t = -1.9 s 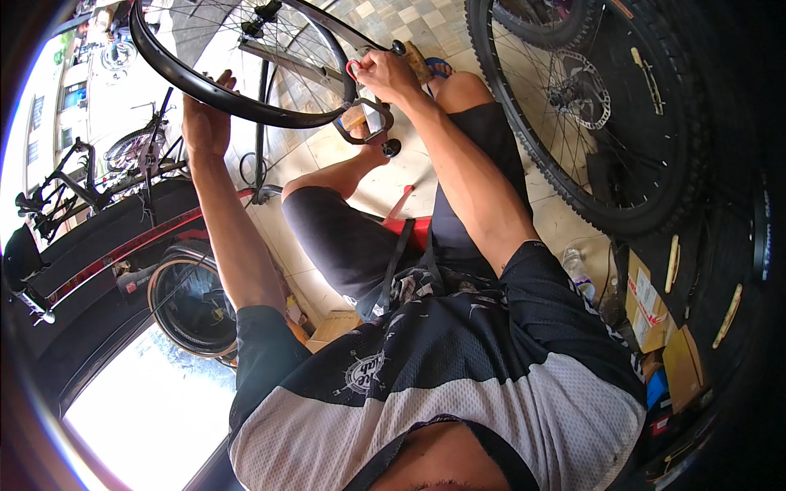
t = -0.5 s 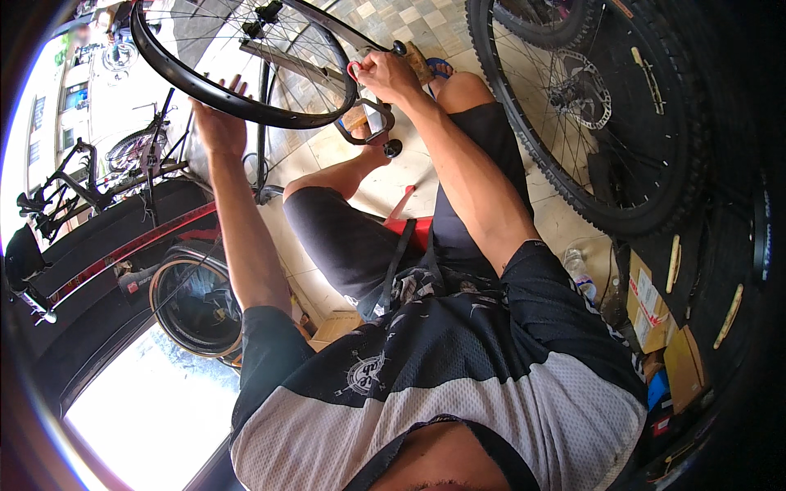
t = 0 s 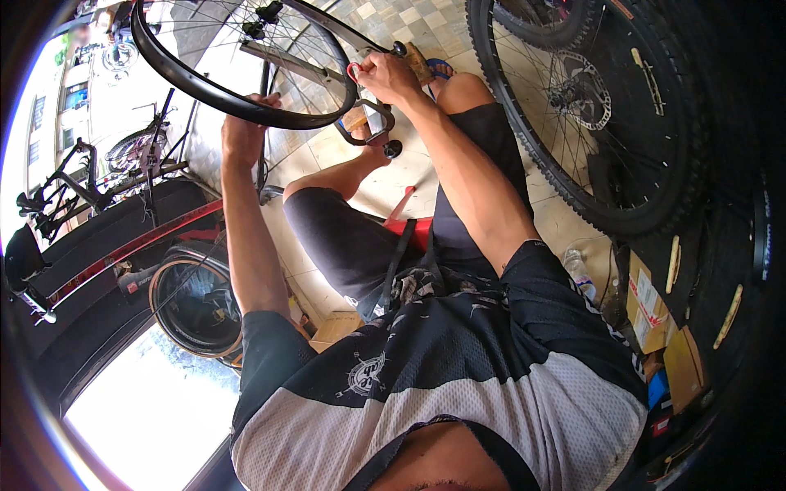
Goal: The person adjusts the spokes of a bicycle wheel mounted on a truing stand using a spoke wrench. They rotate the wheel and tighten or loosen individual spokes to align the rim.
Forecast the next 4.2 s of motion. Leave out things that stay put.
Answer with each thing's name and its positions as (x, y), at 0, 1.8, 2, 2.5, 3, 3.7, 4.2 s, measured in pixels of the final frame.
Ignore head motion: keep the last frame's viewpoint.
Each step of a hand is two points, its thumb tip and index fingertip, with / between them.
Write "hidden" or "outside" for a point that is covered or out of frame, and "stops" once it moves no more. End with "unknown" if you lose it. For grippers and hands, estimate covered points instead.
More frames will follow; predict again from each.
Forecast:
left hand: (240, 94)/(261, 98) (272, 104)/(288, 102) (244, 97)/(264, 96) (176, 112)/(210, 92) (229, 109)/(256, 101) (242, 106)/(264, 99) (252, 104)/(276, 99)

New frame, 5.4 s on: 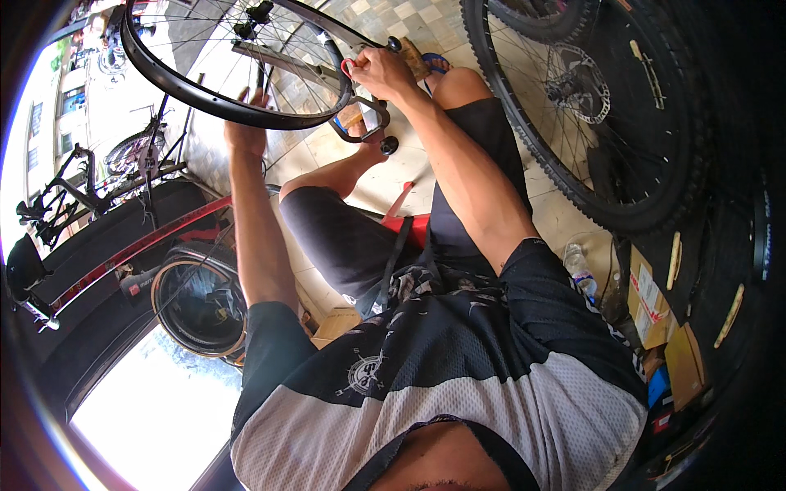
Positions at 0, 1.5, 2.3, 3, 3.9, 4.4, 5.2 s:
left hand: (226, 99)/(248, 89) (197, 91)/(221, 79) (257, 91)/(287, 94) (220, 93)/(249, 91) (205, 91)/(223, 83) (166, 84)/(190, 66) (255, 101)/(277, 94)

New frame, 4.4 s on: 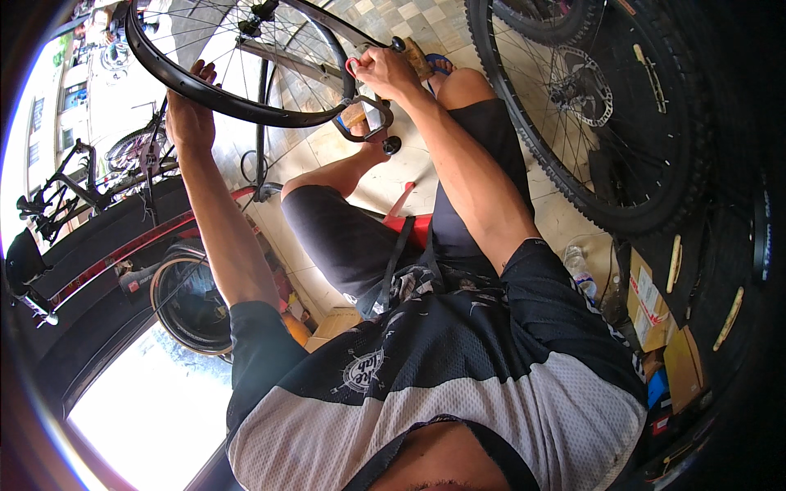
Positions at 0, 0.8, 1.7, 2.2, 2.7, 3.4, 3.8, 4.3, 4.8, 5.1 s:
black bicycle wheel without tire: (241, 43) (240, 42) (240, 42) (240, 43) (240, 43) (240, 66) (245, 76) stops
red spoke wrench: (350, 66) (349, 67) (350, 66) (350, 66) (349, 68) (341, 84) (344, 91) stops
left hand: (169, 80)/(193, 62) (258, 99)/(279, 92) (230, 104)/(257, 99) (170, 92)/(198, 75) (177, 94)/(199, 76) (325, 87)/(331, 89) (330, 86)/(336, 89) (328, 85)/(335, 87) (337, 86)/(336, 101) (337, 84)/(331, 102)
right hand: (355, 70)/(364, 69) (354, 70)/(364, 68) (354, 70)/(364, 70) (354, 70)/(364, 69) (355, 72)/(365, 70) (342, 90)/(351, 88) (345, 97)/(352, 94) stops

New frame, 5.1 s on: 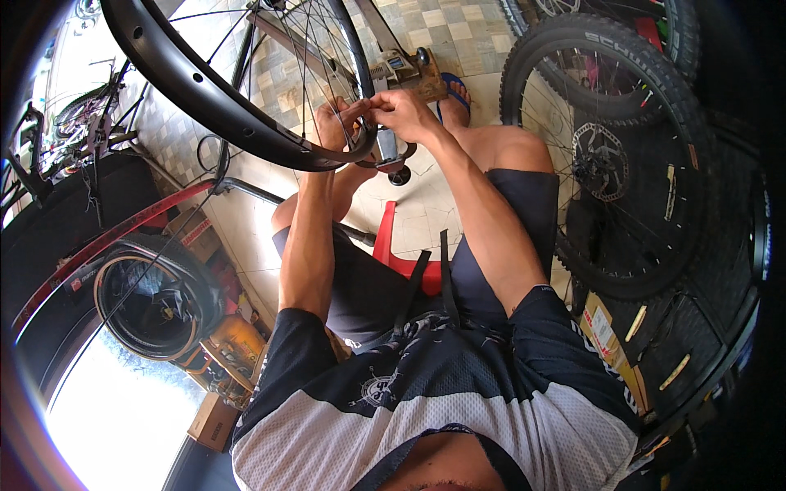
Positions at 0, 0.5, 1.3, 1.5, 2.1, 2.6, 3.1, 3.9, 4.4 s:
black bicycle wheel without tire: (242, 58) (241, 56) (239, 54) (238, 53) (238, 55) (237, 55) (238, 55) (250, 33) (254, 18)
red spoke wrench: (367, 106) (369, 98) (362, 105) (358, 103) (369, 94) (363, 98) (367, 98) (394, 63) (427, 79)
left hand: (365, 97)/(351, 118) (351, 97)/(352, 99) (347, 99)/(350, 111) (350, 97)/(345, 115) (338, 95)/(343, 99) (360, 95)/(361, 99) (363, 94)/(357, 105) (350, 102)/(347, 96) (340, 95)/(340, 93)
right hand: (369, 114)/(366, 111) (370, 107)/(378, 105) (356, 113)/(362, 107) (358, 112)/(363, 106) (367, 99)/(377, 100) (365, 104)/(369, 97) (371, 101)/(369, 95) (403, 67)/(406, 62) (437, 85)/(441, 78)

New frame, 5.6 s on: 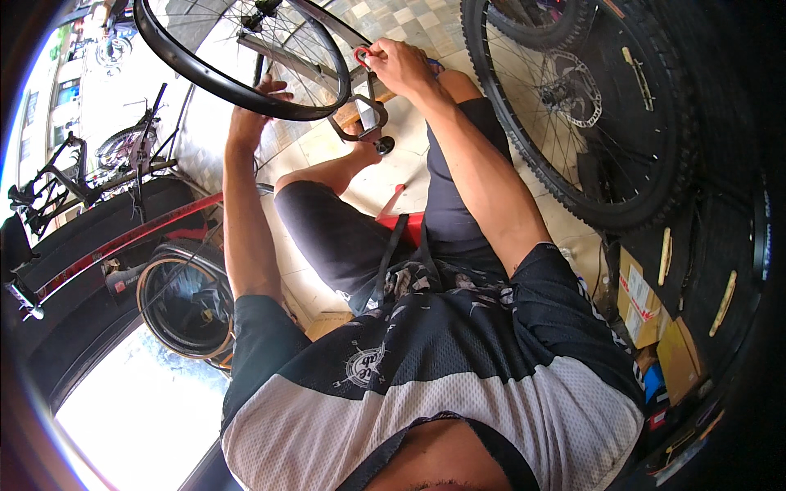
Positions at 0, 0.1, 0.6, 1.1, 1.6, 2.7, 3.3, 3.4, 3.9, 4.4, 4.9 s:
black bicycle wheel without tire: (243, 39) (242, 40) (242, 40) (247, 43) (260, 60) (256, 79) (251, 99) stops
red spoke wrench: (362, 55) (362, 55) (365, 56) (374, 47) (376, 72) hidden hidden hidden hidden hidden hidden
left hand: (267, 81)/(283, 87) (247, 74)/(271, 86) (159, 56)/(185, 43) (211, 42)/(197, 47) (225, 71)/(210, 71) (301, 142)/(263, 127) (279, 181)/(285, 182) (281, 176)/(286, 180) (285, 176)/(290, 182) stops
right hand: (367, 58)/(373, 54) (369, 58)/(375, 54) (369, 57)/(374, 53) (375, 49)/(375, 45) (381, 65)/(366, 61) (402, 107)/(410, 105) (422, 156)/(416, 157) (423, 155)/(416, 159) (420, 151)/(411, 158) (423, 123)/(426, 139) (399, 112)/(393, 119)

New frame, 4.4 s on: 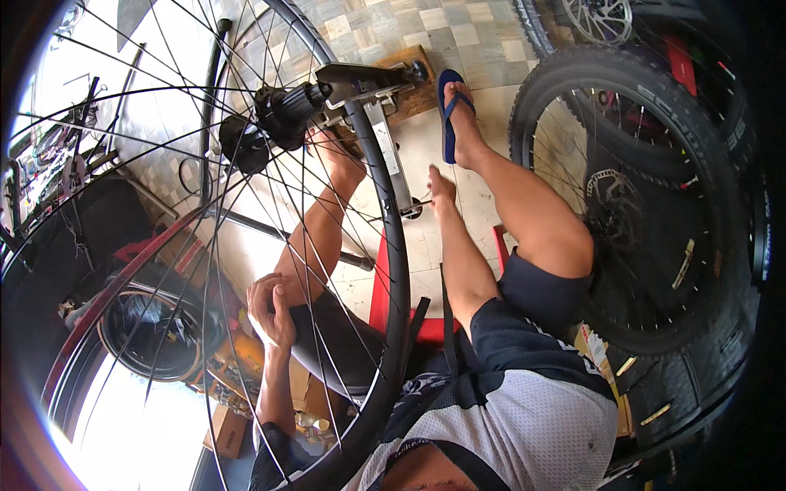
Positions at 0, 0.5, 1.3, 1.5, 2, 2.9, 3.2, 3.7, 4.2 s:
right hand: (428, 164)/(425, 177) (398, 139)/(391, 151) (394, 137)/(385, 145) (415, 135)/(412, 138) (415, 195)/(419, 212) (418, 183)/(415, 200) (435, 119)/(432, 125) (404, 54)/(425, 74) (418, 76)/(413, 67)

